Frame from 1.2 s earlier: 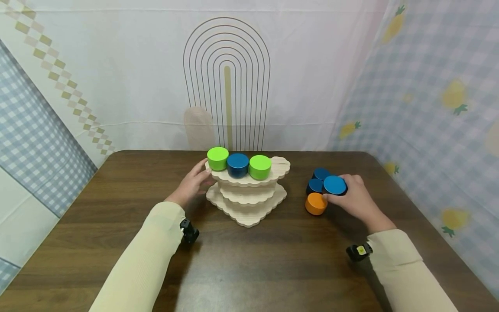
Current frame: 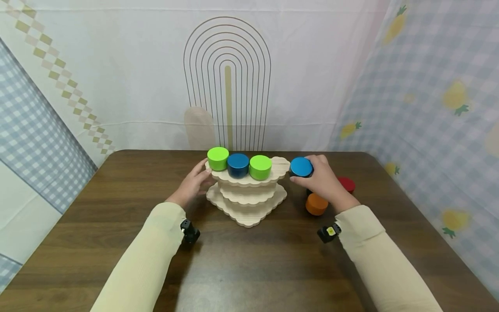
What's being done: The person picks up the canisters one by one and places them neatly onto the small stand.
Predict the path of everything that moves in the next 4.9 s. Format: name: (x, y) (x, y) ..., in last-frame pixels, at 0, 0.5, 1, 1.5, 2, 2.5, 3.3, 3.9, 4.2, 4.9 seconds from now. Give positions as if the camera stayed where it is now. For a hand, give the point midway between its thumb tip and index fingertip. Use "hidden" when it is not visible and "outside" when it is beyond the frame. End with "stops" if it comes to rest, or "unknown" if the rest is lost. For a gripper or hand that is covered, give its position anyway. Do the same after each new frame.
blue round canister: (302, 168) (291, 161) (284, 159) (281, 160) stops
right hand: (299, 169) (290, 162) (282, 162) (279, 162) (278, 161) (289, 158) (316, 167) (335, 171) (342, 175) (345, 181)

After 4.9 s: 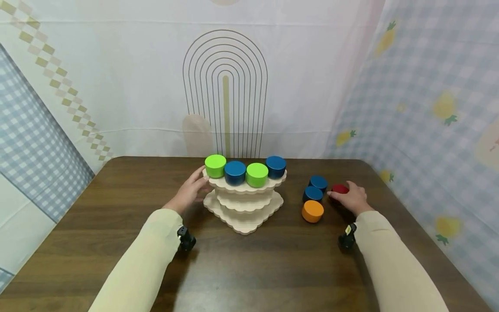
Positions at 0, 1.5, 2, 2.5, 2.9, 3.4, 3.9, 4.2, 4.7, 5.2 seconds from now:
red round canister: (339, 192) (341, 190) (336, 183) (319, 181) (308, 186) (297, 192) (285, 196) (282, 196) (280, 195) (276, 195)
right hand: (340, 187) (341, 189) (335, 182) (318, 181) (306, 186) (295, 191) (284, 195) (281, 196) (278, 195) (274, 193)

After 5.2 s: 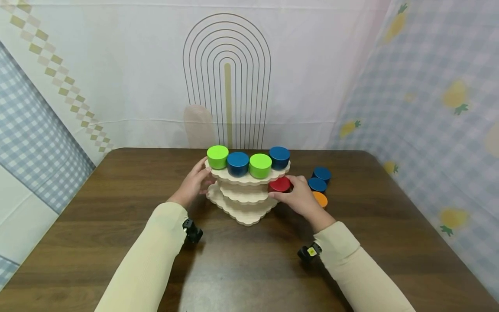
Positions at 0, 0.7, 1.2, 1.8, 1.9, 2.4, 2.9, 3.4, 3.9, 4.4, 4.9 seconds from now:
right hand: (278, 185) (273, 185) (270, 186) (284, 186) (287, 187) (307, 186) (317, 191) (317, 198) (317, 201) (317, 202) (311, 202)

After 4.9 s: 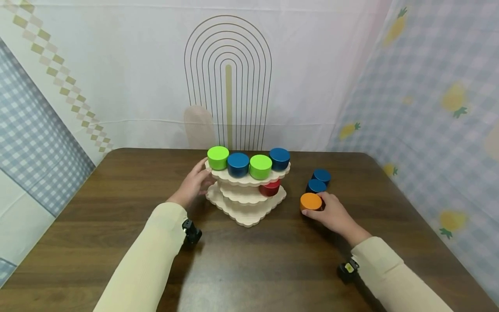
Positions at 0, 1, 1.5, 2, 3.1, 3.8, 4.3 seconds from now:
orange round canister: (310, 204) (283, 204) (269, 203) (258, 201) (244, 198) stops
right hand: (310, 203) (282, 203) (269, 202) (257, 202) (244, 199) (242, 196) (246, 197)

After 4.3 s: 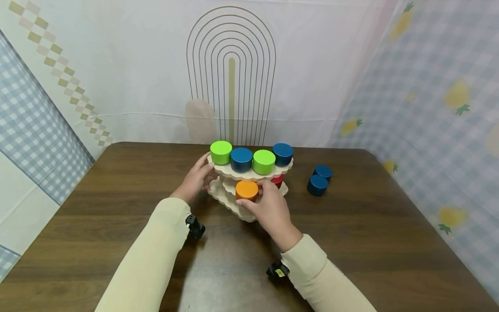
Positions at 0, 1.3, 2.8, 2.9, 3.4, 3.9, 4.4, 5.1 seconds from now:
right hand: (249, 193) (251, 188) (304, 177) (307, 176) (318, 176) (321, 181) stops

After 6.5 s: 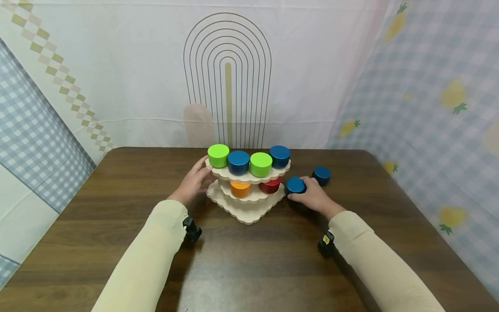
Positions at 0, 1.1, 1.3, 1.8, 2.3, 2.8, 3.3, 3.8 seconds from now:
blue round canister: (296, 187) (282, 190) (282, 190) (279, 192) (276, 194) stops
right hand: (295, 187) (282, 191) (281, 191) (276, 192) (279, 192) (297, 181) (308, 171) (319, 169)

